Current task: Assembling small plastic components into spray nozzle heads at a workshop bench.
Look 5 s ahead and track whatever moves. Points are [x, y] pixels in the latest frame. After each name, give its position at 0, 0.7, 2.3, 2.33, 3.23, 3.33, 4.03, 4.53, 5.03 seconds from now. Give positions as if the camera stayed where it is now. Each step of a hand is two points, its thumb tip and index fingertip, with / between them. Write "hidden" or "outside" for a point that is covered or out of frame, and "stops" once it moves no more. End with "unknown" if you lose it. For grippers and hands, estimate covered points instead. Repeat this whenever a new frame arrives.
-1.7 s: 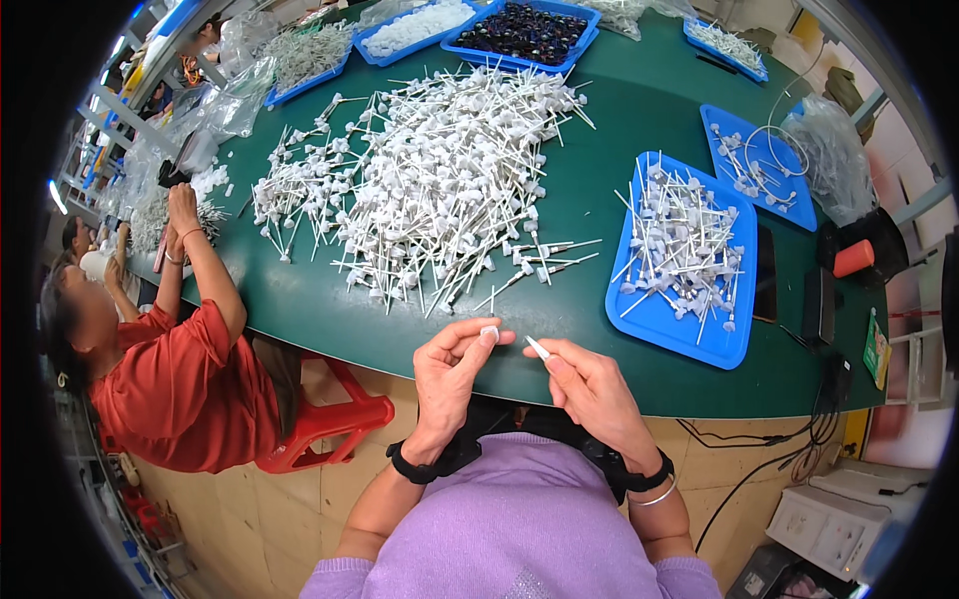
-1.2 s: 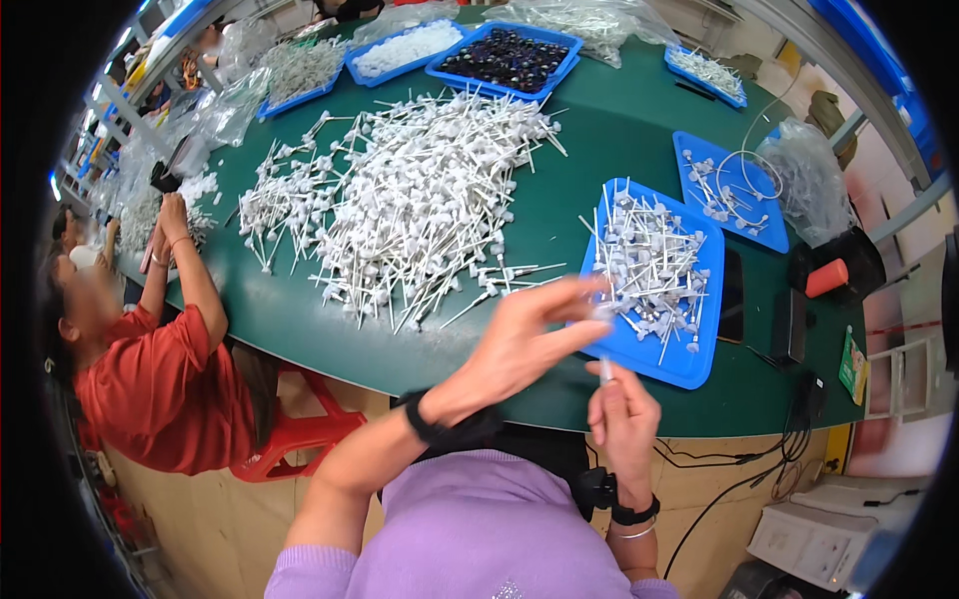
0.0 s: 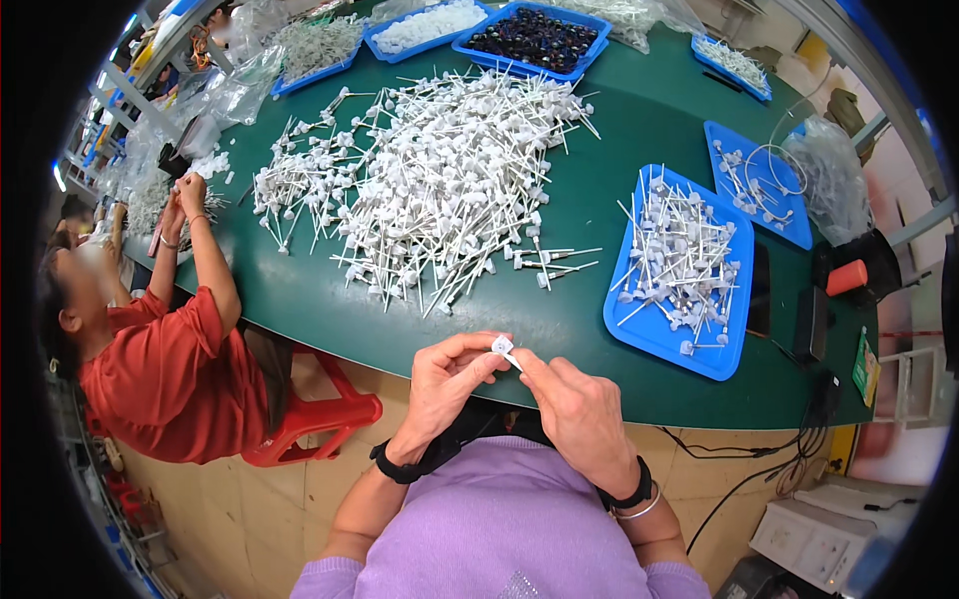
right hand: [530, 380]/[519, 349] [540, 381]/[517, 343] [524, 373]/[521, 356] [524, 372]/[521, 355] [513, 364]/[500, 364] [515, 365]/[505, 360] [508, 368]/[507, 345] [511, 365]/[509, 347] [513, 359]/[496, 355]

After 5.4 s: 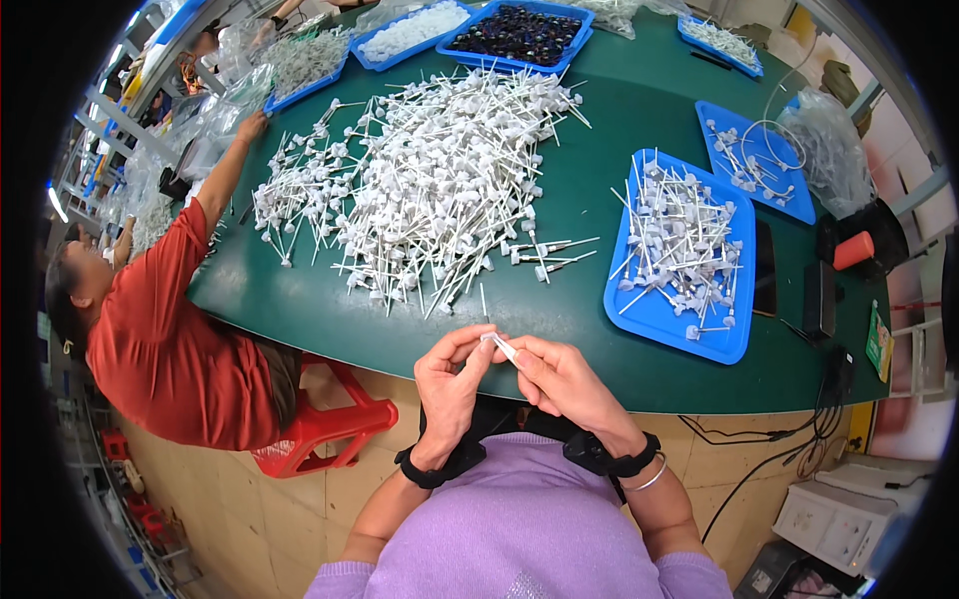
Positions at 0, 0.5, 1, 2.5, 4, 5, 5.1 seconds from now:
small white pointed tool: [506, 349] [520, 349] [525, 347] [589, 351] [489, 337] [494, 344] [494, 345]
white nozzle head with stem: [489, 335] [494, 334] [492, 338] [548, 219] [539, 242] stops
left hand: [488, 344]/[490, 328] [494, 339]/[497, 325] [493, 339]/[498, 328] [549, 233]/[541, 226] [480, 346]/[480, 322] stops
right hand: [518, 351]/[494, 361] [529, 357]/[514, 350] [533, 357]/[522, 351] [597, 358]/[582, 346] [506, 356]/[491, 327] [502, 354]/[498, 337] [500, 354]/[498, 338]

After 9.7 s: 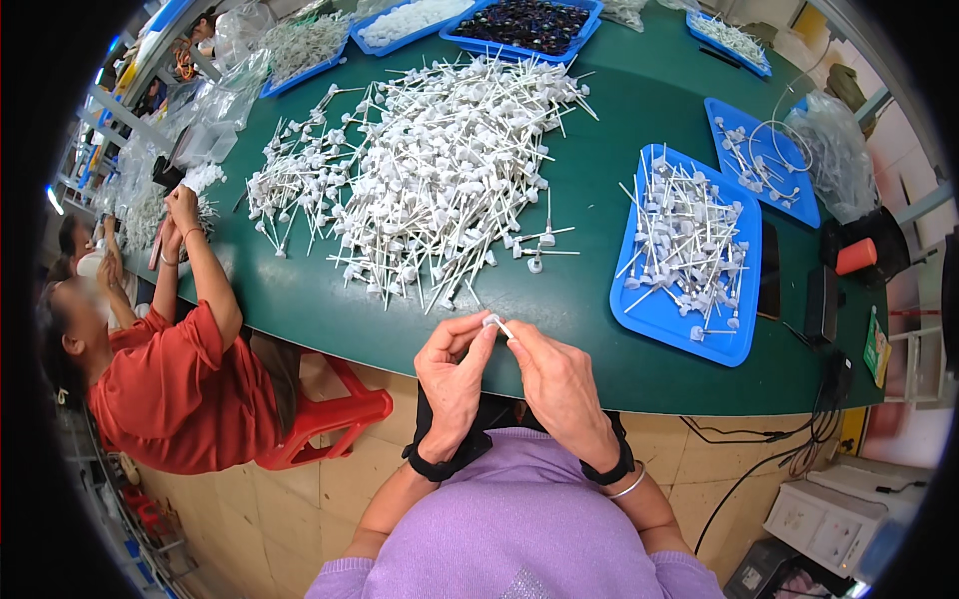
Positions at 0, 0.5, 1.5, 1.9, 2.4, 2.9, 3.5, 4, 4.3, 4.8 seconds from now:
right hand: [513, 344]/[509, 324] [516, 345]/[514, 327] [515, 343]/[501, 347] [521, 350]/[509, 330] [519, 351]/[510, 335] [523, 355]/[516, 332] [525, 360]/[515, 332] [522, 356]/[517, 334] [531, 349]/[529, 330] [532, 348]/[532, 331]

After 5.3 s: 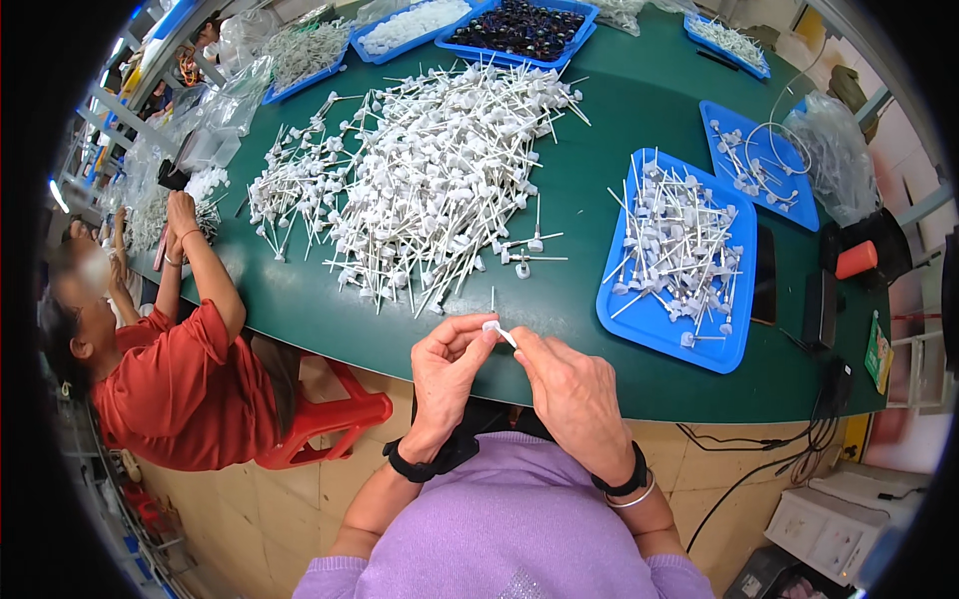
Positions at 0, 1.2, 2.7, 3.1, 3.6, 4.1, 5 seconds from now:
small white pointed tool: [508, 337] [674, 341] [513, 357] [550, 332] [536, 341] [504, 354] [501, 358]
white nozzle head with stem: [490, 325] [635, 257] hidden hidden hidden hidden hidden
white nozzle head with stem: hidden hidden [499, 339] [481, 327] [489, 324] [493, 341] [490, 352]
left hand: [490, 333]/[491, 316] [621, 294]/[630, 263] [480, 345]/[486, 329] [451, 351]/[454, 330] [481, 326]/[488, 307] [487, 351]/[485, 338] [489, 365]/[489, 342]
right hand: [524, 357]/[522, 338] [669, 362]/[676, 333] [517, 372]/[512, 342] [555, 347]/[554, 322] [542, 359]/[541, 334] [512, 371]/[507, 340] [523, 382]/[507, 345]

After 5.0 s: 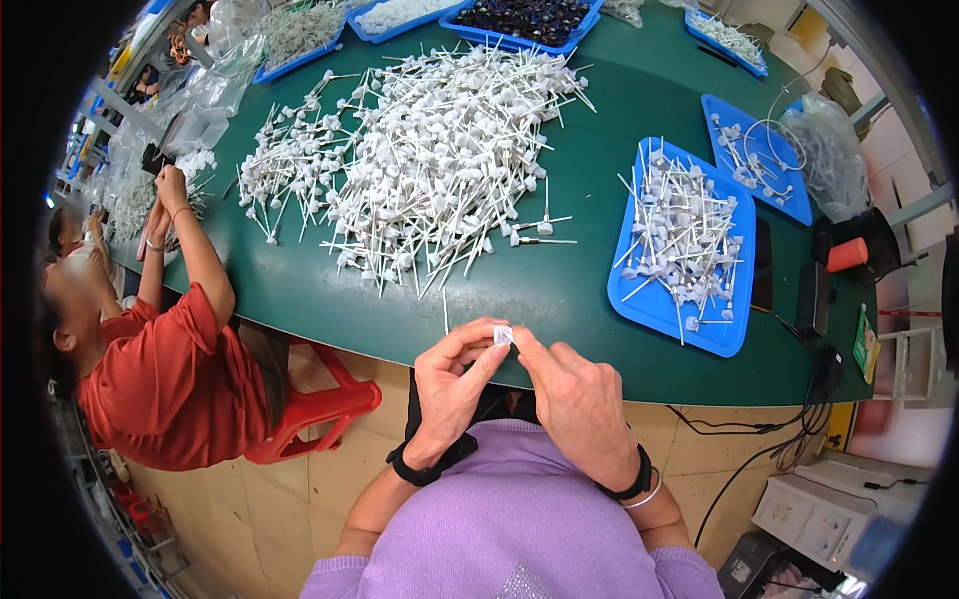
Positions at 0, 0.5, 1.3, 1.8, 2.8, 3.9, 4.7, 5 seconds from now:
right hand: [536, 366]/[521, 328] [531, 362]/[522, 329] [527, 358]/[525, 332] [529, 359]/[527, 336] [528, 348]/[529, 343] [530, 346]/[529, 326] stops

